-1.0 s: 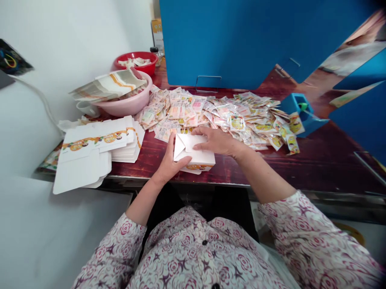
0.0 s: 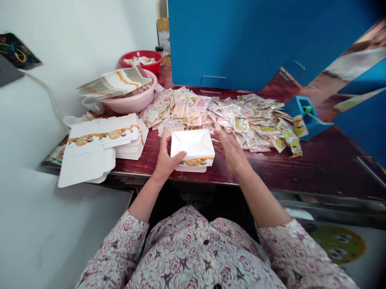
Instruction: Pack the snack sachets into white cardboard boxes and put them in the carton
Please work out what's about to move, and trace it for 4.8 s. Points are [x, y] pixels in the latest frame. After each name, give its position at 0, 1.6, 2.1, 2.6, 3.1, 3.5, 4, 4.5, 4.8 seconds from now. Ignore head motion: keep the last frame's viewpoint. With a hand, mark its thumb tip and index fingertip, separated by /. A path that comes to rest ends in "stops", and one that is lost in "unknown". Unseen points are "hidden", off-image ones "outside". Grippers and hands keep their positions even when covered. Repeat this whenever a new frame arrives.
white cardboard box with orange print: [192, 149] [156, 143] stops
thick stack of snack sachets: hidden hidden [209, 160] [212, 162] [211, 162] [213, 163] [211, 167] stops
left hand: [184, 151]/[165, 129] [138, 143]/[120, 124] [205, 164]/[213, 153] [202, 162]/[206, 163] [205, 163]/[208, 163] [204, 166]/[208, 153] [206, 167]/[206, 168] [204, 169]/[206, 170] [203, 169]/[207, 156]
right hand: [222, 131]/[213, 129] [210, 135]/[204, 132] [208, 162]/[202, 163] [235, 127]/[243, 118] [214, 155]/[208, 154] [243, 134]/[243, 131] [250, 139]/[245, 140] [222, 148]/[215, 149] [202, 148]/[207, 141]

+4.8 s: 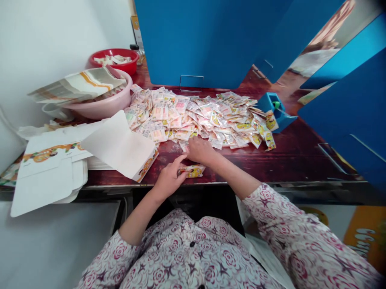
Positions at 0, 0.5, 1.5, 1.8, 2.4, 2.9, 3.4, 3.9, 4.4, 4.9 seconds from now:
left hand: [186, 172]/[188, 159] [187, 172]/[191, 173] [188, 171]/[189, 168] [188, 171]/[190, 169] unknown
right hand: [184, 151]/[188, 143] [194, 162]/[192, 168] [221, 130]/[222, 134] [227, 126]/[227, 129] [222, 136]/[219, 141] [204, 159]/[199, 164] [211, 145]/[209, 138] [204, 150]/[204, 147] [197, 151]/[196, 159] [205, 143]/[200, 139]

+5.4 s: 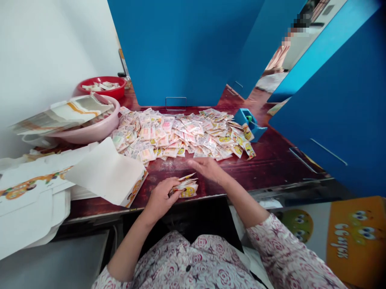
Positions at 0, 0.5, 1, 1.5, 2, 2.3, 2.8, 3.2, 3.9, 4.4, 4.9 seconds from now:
left hand: [179, 190]/[181, 185] [181, 190]/[181, 180] [179, 188]/[174, 173] [180, 189]/[181, 179] [179, 189]/[172, 169] [180, 190]/[178, 171] [180, 190]/[178, 171] [180, 189]/[169, 164] [177, 191]/[173, 168] [178, 191]/[175, 168] [179, 189]/[172, 164]
right hand: [191, 160]/[188, 162] [214, 142]/[211, 139] [184, 177]/[179, 180] [205, 142]/[204, 142] unknown

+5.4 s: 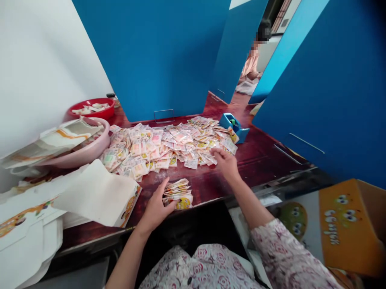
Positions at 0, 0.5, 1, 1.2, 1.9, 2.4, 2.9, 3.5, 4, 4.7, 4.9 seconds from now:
right hand: [212, 153]/[208, 151] [201, 152]/[198, 147] [207, 140]/[207, 145] [192, 153]/[192, 157] [184, 182]/[176, 184] [204, 150]/[205, 144] [206, 145]/[209, 141] [206, 147]/[204, 148] [177, 179]/[173, 185] [230, 153]/[226, 149] [190, 166]/[187, 166]

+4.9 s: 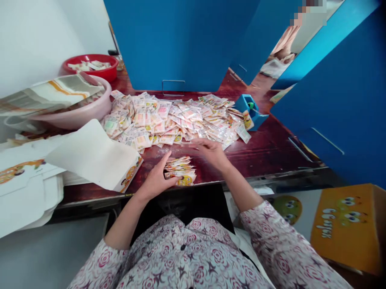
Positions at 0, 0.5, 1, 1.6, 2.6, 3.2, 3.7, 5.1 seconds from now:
white cardboard box with orange print: [107, 161] [107, 161] [107, 161] [107, 161] [107, 161] [102, 169] [111, 171] [107, 163]
thick stack of snack sachets: [181, 171] [181, 169] [181, 169] [181, 169] [177, 160] [109, 157] [120, 165] [109, 167]
left hand: [180, 176]/[172, 151] [180, 176]/[166, 148] [180, 177]/[166, 148] [180, 177]/[165, 146] [71, 173]/[17, 160] [89, 162]/[94, 152] [93, 164]/[97, 151] [174, 167]/[168, 147]
right hand: [198, 144]/[194, 143] [194, 147]/[187, 146] [191, 139]/[187, 140] [178, 155]/[171, 155] [170, 170]/[169, 153] [107, 168]/[111, 149] [108, 167]/[106, 155] [184, 157]/[182, 160]

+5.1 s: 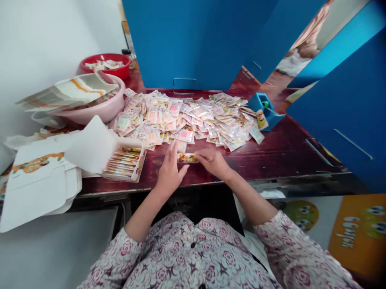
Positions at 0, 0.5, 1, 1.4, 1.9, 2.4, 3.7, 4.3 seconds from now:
small stack of snack sachets: [188, 158] [190, 168] [188, 166] [187, 167] [191, 165] [193, 170] [189, 167] [187, 165]
left hand: [185, 165]/[180, 145] [182, 169]/[184, 168] [183, 171]/[185, 173] [181, 170]/[182, 169] [185, 169]/[188, 163] [186, 172]/[188, 171] [184, 171]/[185, 166] [182, 170]/[182, 162]
right hand: [195, 155]/[192, 158] [182, 137]/[180, 135] [183, 150]/[180, 152] [179, 147]/[178, 147] [212, 136]/[209, 133] [209, 128]/[204, 129] [187, 139]/[185, 132] [187, 142]/[188, 139]

